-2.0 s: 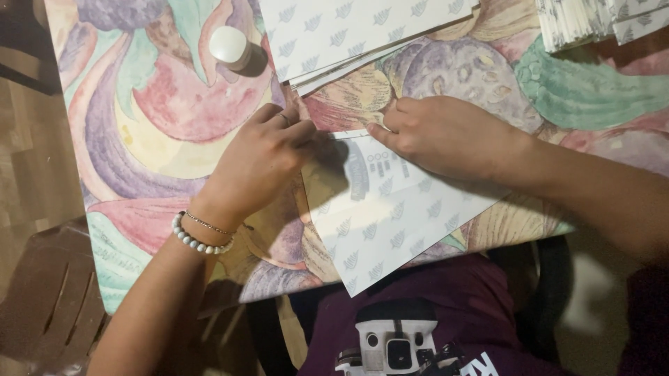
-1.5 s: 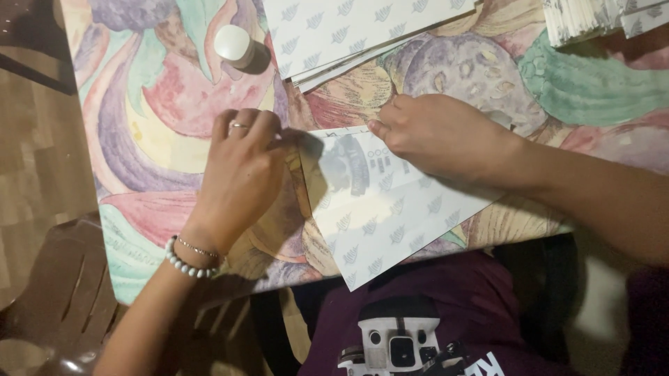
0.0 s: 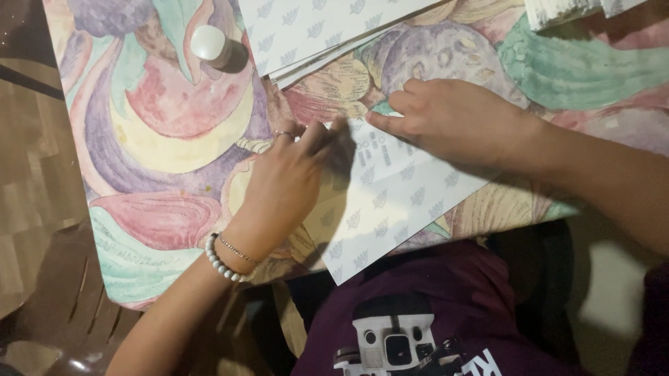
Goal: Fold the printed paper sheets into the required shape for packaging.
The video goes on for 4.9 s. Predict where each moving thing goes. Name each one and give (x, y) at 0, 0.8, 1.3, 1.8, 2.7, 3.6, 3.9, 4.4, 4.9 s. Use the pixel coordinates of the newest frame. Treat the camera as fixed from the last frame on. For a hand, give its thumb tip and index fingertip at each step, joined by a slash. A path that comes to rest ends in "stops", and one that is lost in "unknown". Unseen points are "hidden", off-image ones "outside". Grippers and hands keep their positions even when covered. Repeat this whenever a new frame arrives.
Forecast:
white printed paper sheet: (374, 180) (378, 175) (380, 179) (383, 176) (384, 174) (384, 178) (384, 184) (405, 175) (459, 161)
left hand: (311, 161)/(335, 129) (323, 153)/(352, 119) (329, 160)/(361, 114) (353, 159)/(365, 115) (367, 147)/(386, 106) (328, 162)/(346, 138) (330, 157)/(342, 131) (406, 125)/(410, 101) (408, 128)/(409, 108)
right hand: (435, 113)/(369, 111) (457, 112)/(423, 100) (470, 110)/(409, 104) (472, 108)/(415, 104) (473, 114)/(417, 103) (457, 129)/(424, 114) (525, 128)/(494, 110) (552, 116)/(543, 78) (519, 183)/(615, 102)

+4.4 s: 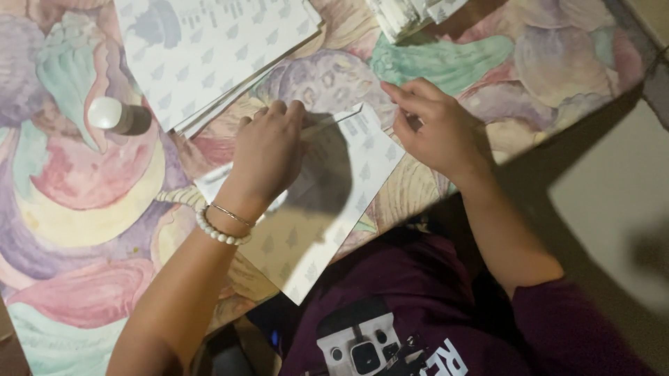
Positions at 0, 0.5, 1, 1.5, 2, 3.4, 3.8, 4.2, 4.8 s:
white printed paper sheet: (314, 190) (328, 167) (287, 142) (306, 170) (295, 162) (317, 165) (320, 164) stops
left hand: (302, 147)/(297, 127) (276, 151)/(273, 135) (243, 194)/(217, 159) (205, 180)/(197, 157) (204, 179)/(212, 177) (244, 230)/(247, 224) (245, 227)/(247, 227) (250, 229)/(251, 235) (246, 242)/(255, 232)
right hand: (399, 114)/(380, 87) (382, 173)/(420, 95) (350, 172)/(350, 94) (307, 126)/(243, 131) (258, 161)/(243, 156) (310, 216)/(292, 210) (357, 186)/(349, 180) (370, 184)/(360, 180) (347, 198)/(332, 183)

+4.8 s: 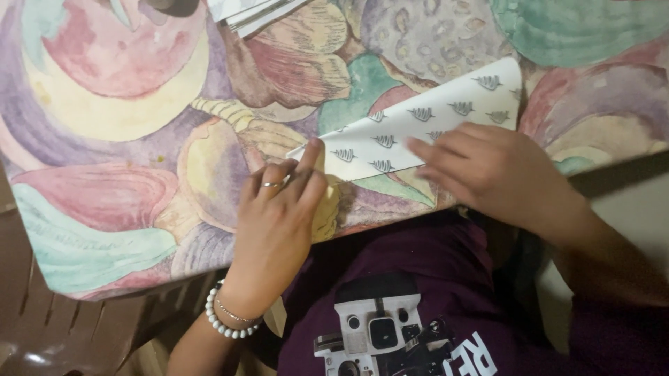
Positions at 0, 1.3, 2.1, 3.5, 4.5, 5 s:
left hand: (300, 196)/(312, 187) (320, 190)/(329, 187) (321, 194)/(332, 183) (328, 202)/(366, 163) (336, 187)/(368, 172) (343, 192)/(368, 160)
right hand: (423, 175)/(412, 153) (417, 167)/(406, 161) (422, 169)/(414, 164) (452, 164)/(441, 154) (501, 152)/(486, 149) (475, 166)/(458, 144)

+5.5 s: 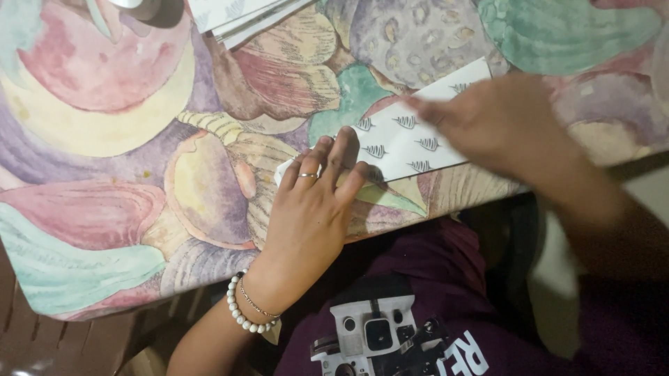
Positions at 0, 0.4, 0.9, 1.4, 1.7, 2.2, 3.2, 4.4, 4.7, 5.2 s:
white printed paper sheet: (399, 139) (406, 132) (406, 127) (410, 131) (401, 137) (402, 139) (397, 148) (434, 153) (428, 150) (421, 149)
left hand: (340, 192)/(359, 172) (337, 194)/(368, 169) (329, 189)/(361, 157) (298, 195)/(330, 153) (306, 204)/(336, 156) (320, 200)/(315, 153) (317, 215)/(357, 171) (342, 219)/(328, 164) (344, 209)/(324, 159) (342, 205)/(324, 157)
right hand: (404, 105)/(474, 151) (485, 67)/(530, 88) (466, 151)/(454, 146) (475, 157)/(461, 152) (387, 180)/(361, 141) (469, 93)/(468, 94) (403, 132)/(392, 108) (451, 95)/(460, 88) (461, 83)/(466, 80) (444, 100)/(438, 77)

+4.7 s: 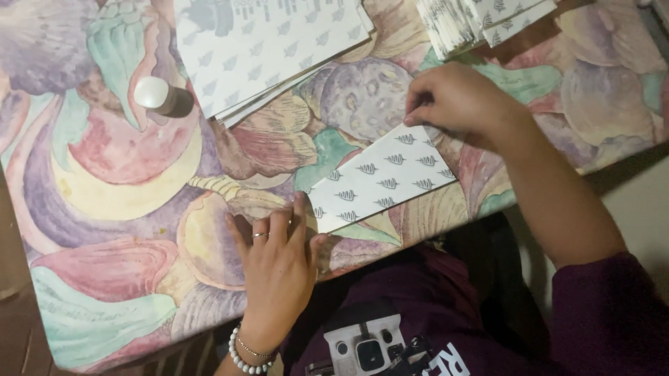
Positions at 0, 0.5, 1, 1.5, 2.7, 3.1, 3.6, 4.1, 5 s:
white printed paper sheet: (378, 178) (378, 178) (379, 178) (539, 7) outside stops
white printed paper sheet: (267, 31) (267, 31) (267, 31) (267, 31) (253, 23) (262, 25) (260, 24) (263, 27) (269, 27)
left hand: (322, 236)/(301, 195) (319, 232)/(300, 194) (324, 235)/(297, 198) (322, 232)/(262, 184) (193, 66)/(176, 53) (229, 111)/(243, 102) (242, 94)/(244, 108) (245, 92)/(241, 90) (247, 84)/(240, 86)
right hand: (406, 126)/(410, 123) (394, 140)/(388, 123) (411, 126)/(405, 128) outside (288, 81)/(261, 63) (296, 66)/(268, 40) (295, 63)/(262, 39) (284, 80)/(254, 38) (283, 67)/(266, 12)

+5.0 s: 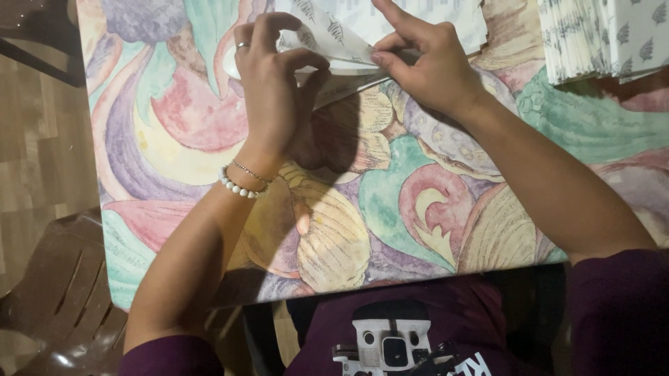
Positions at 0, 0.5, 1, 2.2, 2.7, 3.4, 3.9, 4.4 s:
white printed paper sheet: (382, 16) (380, 25) (411, 159) (425, 236) (414, 256) (424, 228) (404, 218) (407, 205)
left hand: (331, 68)/(325, 69) (335, 58)/(299, 44) (336, 160)/(301, 102) (299, 212)/(291, 186) (275, 223)/(259, 241) (273, 207)/(279, 197) (273, 205)/(275, 179) (280, 204)/(278, 176)
right hand: (374, 57)/outside (367, 67)/(364, 9) (413, 209)/(402, 203) (496, 205)/(588, 108) (497, 200)/(576, 152) (506, 182)/(591, 120) (471, 185)/(561, 125) (514, 171)/(591, 113)

